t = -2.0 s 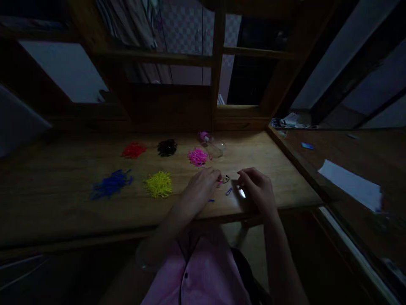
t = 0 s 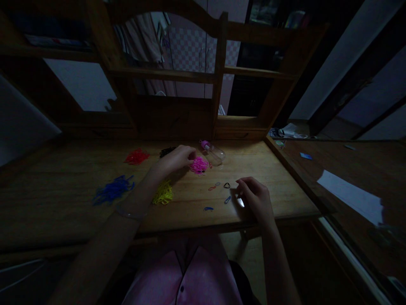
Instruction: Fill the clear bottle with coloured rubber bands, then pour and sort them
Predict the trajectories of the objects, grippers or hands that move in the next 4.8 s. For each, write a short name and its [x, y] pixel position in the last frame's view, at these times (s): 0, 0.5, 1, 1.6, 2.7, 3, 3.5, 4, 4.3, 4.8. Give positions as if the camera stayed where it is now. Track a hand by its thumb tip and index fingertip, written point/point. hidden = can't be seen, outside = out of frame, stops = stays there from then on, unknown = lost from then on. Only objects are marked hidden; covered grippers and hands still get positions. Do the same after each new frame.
red rubber band: [211, 165] [211, 165] [211, 165] [211, 165] [207, 160] [197, 187] [127, 156] hidden hidden hidden
left hand: [193, 162]/[196, 162] [204, 169]/[208, 169] [204, 171]/[206, 172] [179, 149]/[181, 147] [207, 157]/[208, 159] [196, 182]/[196, 188] [133, 160]/[133, 161] unknown

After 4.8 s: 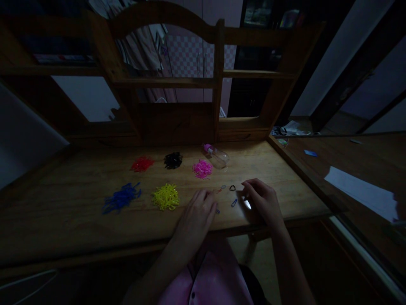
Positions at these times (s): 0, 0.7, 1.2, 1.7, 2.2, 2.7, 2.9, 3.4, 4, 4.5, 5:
red rubber band: [218, 191] [173, 172] [140, 158] hidden hidden hidden hidden hidden hidden hidden hidden
blue rubber band: [217, 211] [217, 211] [217, 211] [218, 208] hidden hidden hidden [133, 190] hidden hidden hidden
blue rubber band: [234, 202] [234, 202] [234, 202] [234, 202] [237, 205] [193, 198] [176, 196] [134, 189] hidden hidden hidden
black rubber band: [232, 188] [232, 188] [232, 188] [232, 188] [232, 188] [232, 188] [232, 188] [232, 188] [231, 187] [179, 164] [176, 155]
left hand: [216, 203]/[223, 194] [209, 178]/[211, 178] [144, 156]/[144, 158] [217, 208]/[219, 209] [236, 207]/[241, 206] [222, 187]/[225, 186] [223, 188]/[227, 191] [140, 193]/[141, 192] [107, 199]/[112, 192] [103, 203]/[108, 198] [106, 202]/[111, 197]
right hand: [247, 184]/[244, 187] [247, 184]/[244, 187] [247, 184]/[244, 187] [247, 184]/[244, 187] [246, 184]/[244, 187] [247, 183]/[244, 187] [247, 184]/[244, 187] [246, 185]/[244, 187] [233, 187]/[232, 185] [181, 162]/[180, 164] [181, 151]/[177, 153]

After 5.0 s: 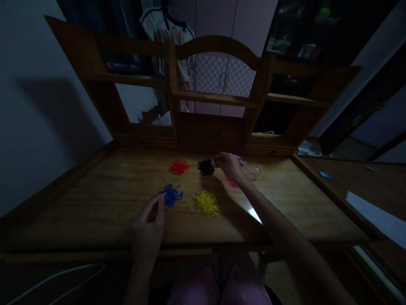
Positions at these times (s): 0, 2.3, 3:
left hand: [164, 201]/[164, 197] [203, 186]/[209, 184] [202, 193]/[210, 187]
right hand: [219, 160]/[215, 161] [234, 174]/[229, 176] [261, 179]/[249, 186]

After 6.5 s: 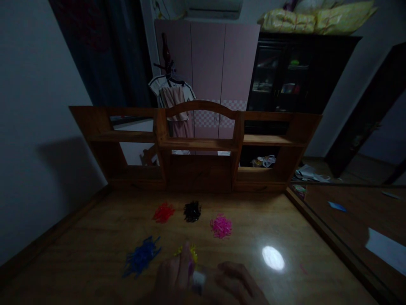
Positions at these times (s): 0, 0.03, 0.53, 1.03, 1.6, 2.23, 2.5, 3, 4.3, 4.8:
clear bottle: [214, 285] [217, 287] [223, 291] [237, 265] [277, 259] [263, 224] [258, 211] [247, 214] [237, 219] [237, 216]
pink bottle cap: [190, 269] [190, 271] [196, 270] [189, 258] [223, 203] [218, 202] stops
left hand: [186, 262]/[191, 245] [186, 262]/[191, 244] [190, 259]/[197, 241] [184, 246]/[192, 236] [227, 205]/[222, 200] [218, 198]/[217, 198] [224, 234]/[225, 217] [224, 236]/[226, 217] [219, 227]/[220, 222] [217, 221]/[221, 216]

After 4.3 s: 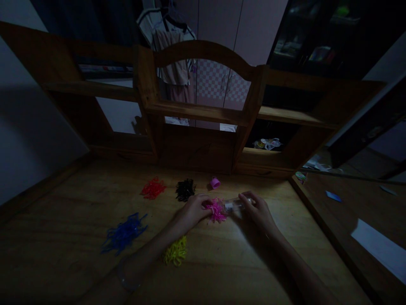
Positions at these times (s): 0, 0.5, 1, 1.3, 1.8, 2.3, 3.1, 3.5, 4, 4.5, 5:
clear bottle: [236, 206] [236, 203] [233, 203] [231, 204] [233, 203] [232, 205] [255, 193] [255, 210] [241, 215] [235, 210] [234, 211]
bunch of pink rubber bands: [216, 210] [217, 205] [219, 204] [220, 204] [223, 204] [233, 205] [247, 198] [267, 211] [246, 213] [234, 211] [238, 214]
left hand: [213, 210]/[216, 206] [212, 204]/[217, 199] [215, 203]/[218, 202] [216, 204]/[217, 203] [215, 204]/[221, 203] [219, 204]/[220, 204] [212, 199]/[220, 187] [214, 205]/[214, 197] [214, 225]/[216, 216] [218, 210]/[218, 206] [217, 203]/[218, 202]
right hand: [242, 196]/[240, 199] [244, 194]/[242, 200] [244, 194]/[241, 199] [243, 194]/[240, 199] [244, 194]/[239, 197] [244, 198]/[237, 199] [251, 203]/[246, 187] [262, 218]/[254, 207] [247, 216]/[241, 209] [240, 213]/[234, 205] [243, 214]/[233, 206]

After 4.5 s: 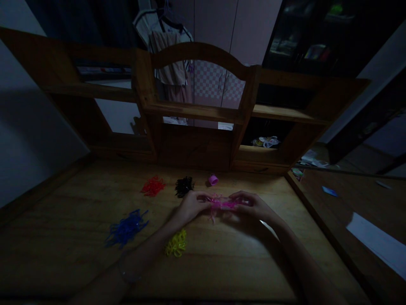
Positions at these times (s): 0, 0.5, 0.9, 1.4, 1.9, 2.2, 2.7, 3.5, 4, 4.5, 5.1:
clear bottle: [232, 204] [230, 205] [235, 205] [235, 208] [243, 191] [245, 190] [236, 197] [229, 199] [230, 201] [249, 202] [249, 205]
bunch of pink rubber bands: [231, 205] [235, 207] [241, 208] [241, 210] [238, 202] [252, 195] [244, 198] [237, 199] [235, 202] [256, 203] [257, 205]
left hand: [215, 205]/[216, 201] [214, 198]/[216, 196] [214, 201]/[225, 197] [216, 202]/[220, 202] [206, 188]/[211, 186] [208, 199]/[212, 188] [213, 209]/[215, 197] [215, 198]/[213, 196] [213, 192]/[211, 192] [220, 215]/[224, 200] [218, 221]/[226, 218]
right hand: [236, 207]/[231, 200] [239, 207]/[230, 200] [243, 205]/[234, 198] [243, 207]/[233, 200] [244, 198]/[239, 186] [246, 198]/[244, 185] [238, 200]/[232, 190] [231, 204]/[227, 192] [232, 206]/[229, 194] [255, 208]/[249, 198] [254, 211]/[247, 199]

